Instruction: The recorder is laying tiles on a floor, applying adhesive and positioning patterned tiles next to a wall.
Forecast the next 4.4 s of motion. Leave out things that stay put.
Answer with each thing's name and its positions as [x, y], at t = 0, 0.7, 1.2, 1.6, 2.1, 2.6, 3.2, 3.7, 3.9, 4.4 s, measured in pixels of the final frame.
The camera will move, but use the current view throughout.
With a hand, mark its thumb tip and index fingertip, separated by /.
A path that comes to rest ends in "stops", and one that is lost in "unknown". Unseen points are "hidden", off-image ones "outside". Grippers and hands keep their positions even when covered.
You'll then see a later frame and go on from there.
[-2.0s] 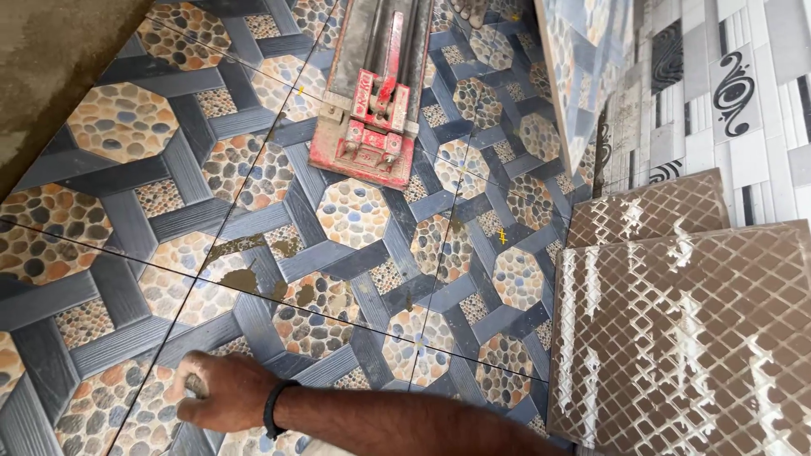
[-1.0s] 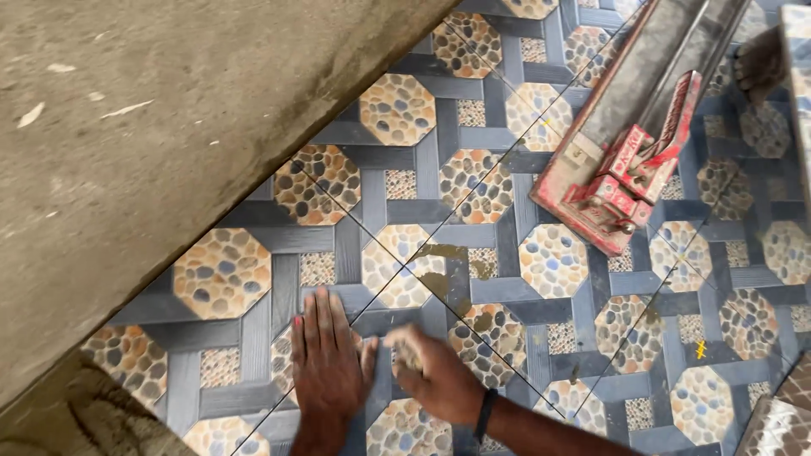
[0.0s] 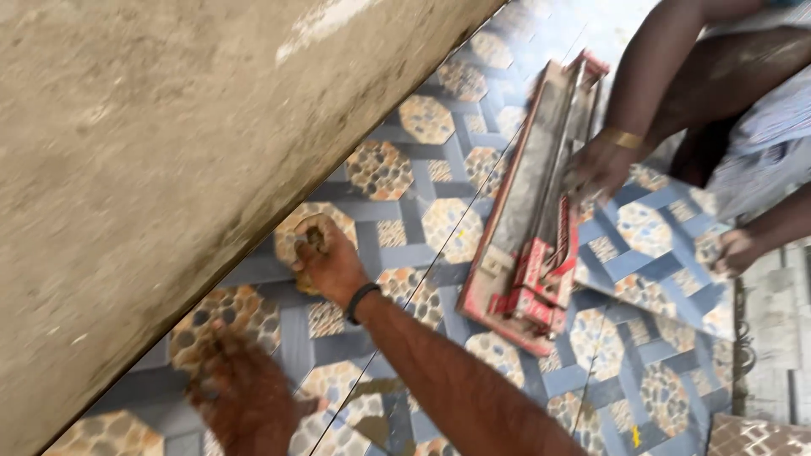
small hammer with yellow handle: [312, 251] [335, 231] [332, 240] [304, 246] [387, 218] [385, 208] [356, 254] [386, 258] [389, 237] [376, 238]
left hand: [325, 400]/[233, 331] [326, 406]/[235, 334] [329, 404]/[236, 335] [336, 396]/[240, 326] [338, 387]/[244, 315] [341, 386]/[252, 317] [342, 374]/[249, 309] [340, 373]/[243, 305] [335, 374]/[238, 308] outside/[225, 447]
right hand: [297, 242]/[298, 233] [320, 227]/[321, 219] [322, 237]/[323, 227] [293, 250]/[293, 238] [376, 207]/[383, 197] [378, 204]/[382, 192] [344, 261]/[344, 245] [380, 238]/[385, 235] [387, 224]/[393, 223] [359, 231]/[370, 222]

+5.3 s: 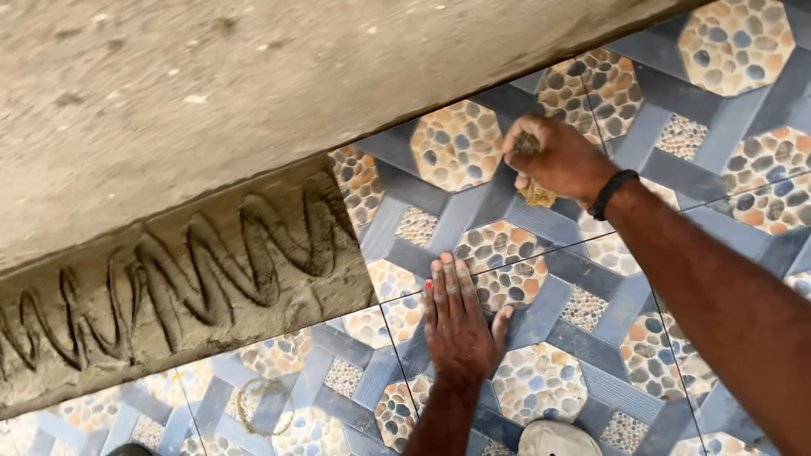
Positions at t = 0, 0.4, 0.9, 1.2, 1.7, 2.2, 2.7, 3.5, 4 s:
small hammer with yellow handle: [532, 177] [459, 172] [433, 196] [424, 186] [416, 196] [539, 304] [665, 359] [757, 373] [757, 373]
left hand: [508, 307]/[454, 264] [485, 307]/[428, 277] [483, 302]/[429, 268] [487, 305]/[431, 268] [489, 299]/[439, 258] [501, 328]/[466, 276] [490, 328]/[462, 283] [538, 299]/[530, 294] [610, 319]/[586, 320]
right hand: [507, 158]/[506, 154] [465, 168]/[465, 162] [465, 175]/[467, 153] [459, 162]/[461, 151] [454, 172]/[457, 153] [507, 303]/[500, 292] [568, 322]/[571, 301] outside outside

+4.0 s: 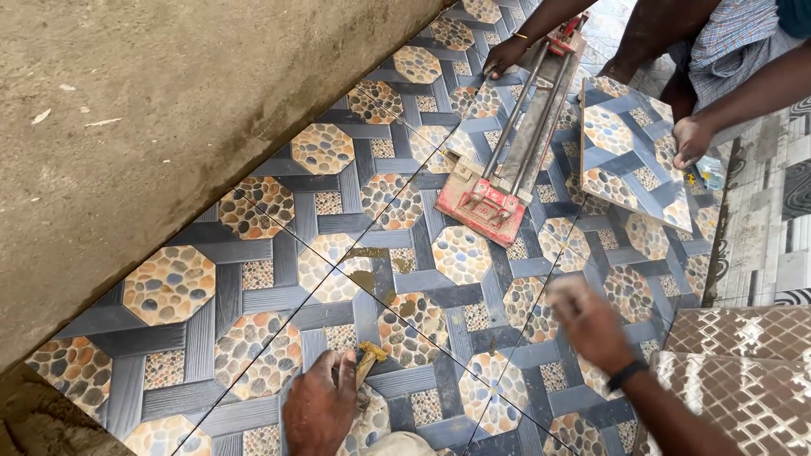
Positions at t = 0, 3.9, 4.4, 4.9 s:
right hand: [551, 297]/[554, 289] [386, 437]/[389, 429] [388, 439]/[392, 431] [397, 438]/[401, 432]

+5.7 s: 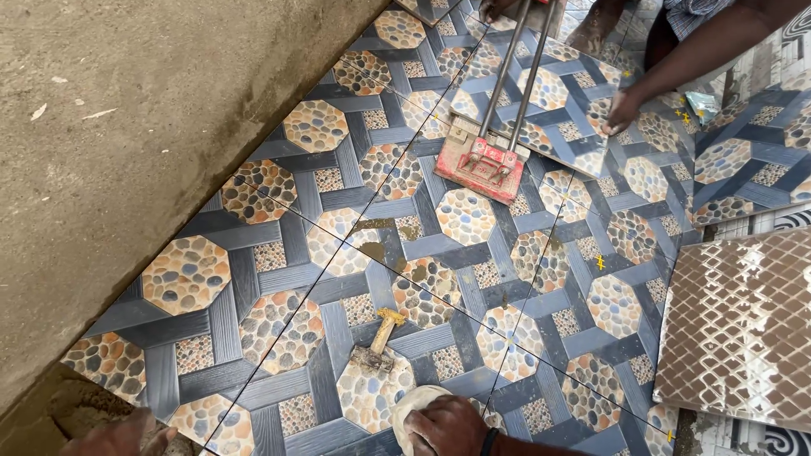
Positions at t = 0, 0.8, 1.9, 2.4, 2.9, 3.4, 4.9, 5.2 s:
blue pebble-patterned tile with brown back: [539, 101] [539, 101] [539, 101] [539, 101] [539, 101] [539, 101] [539, 101] [622, 55]
left hand: [172, 426]/[149, 420] [168, 428]/[142, 423] [175, 430]/[151, 431] [176, 432]/[161, 429] [180, 426]/[164, 425] [187, 420]/[162, 410] unknown
right hand: [413, 436]/[415, 424] [416, 438]/[415, 423] [415, 433]/[417, 421] [415, 434]/[417, 419] [419, 432]/[420, 419] [421, 431]/[422, 417] [513, 254]/[527, 231] [608, 204]/[649, 153]

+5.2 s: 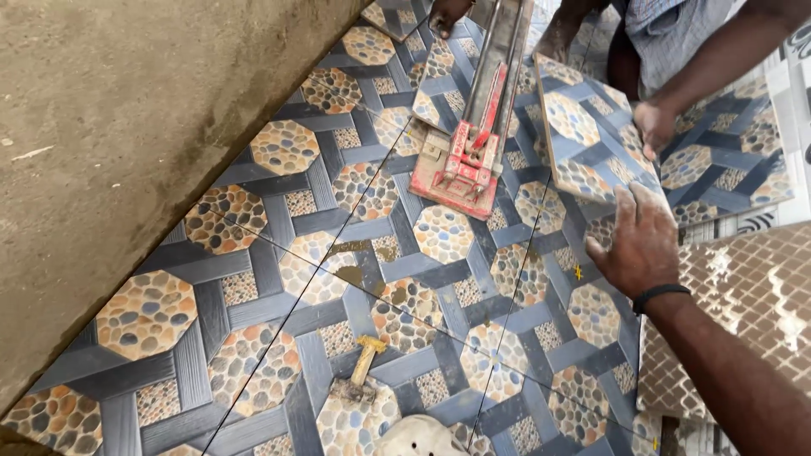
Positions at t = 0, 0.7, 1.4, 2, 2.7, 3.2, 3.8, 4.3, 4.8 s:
blue pebble-patterned tile with brown back: [598, 137] [724, 155] hidden outside outside outside outside outside outside
right hand: [585, 241]/[619, 189] [702, 146]/[693, 146] [49, 428]/[43, 447] [204, 424]/[213, 420] [90, 419]/[91, 382] [105, 412]/[113, 381] [111, 409]/[110, 378] [116, 428]/[79, 380] [110, 433]/[63, 381]

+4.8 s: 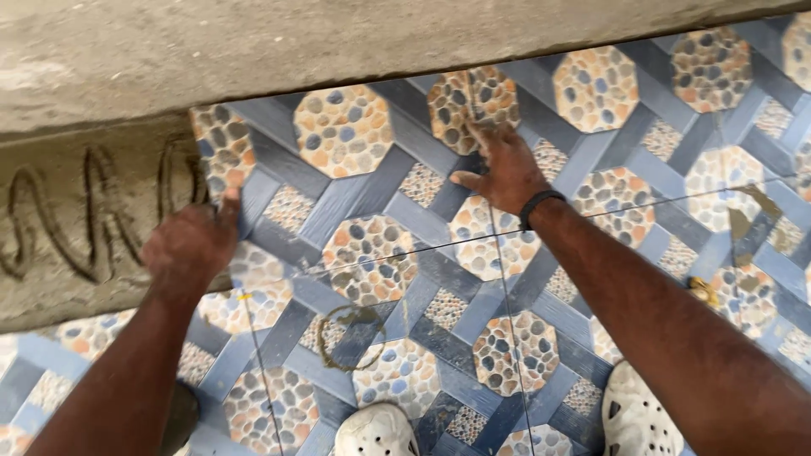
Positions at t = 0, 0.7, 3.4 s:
blue pebble-patterned tile with brown back: [342, 175] [347, 179] [302, 177]
left hand: [238, 196]/[210, 241] [230, 233]/[192, 227] [296, 265]/[274, 215]

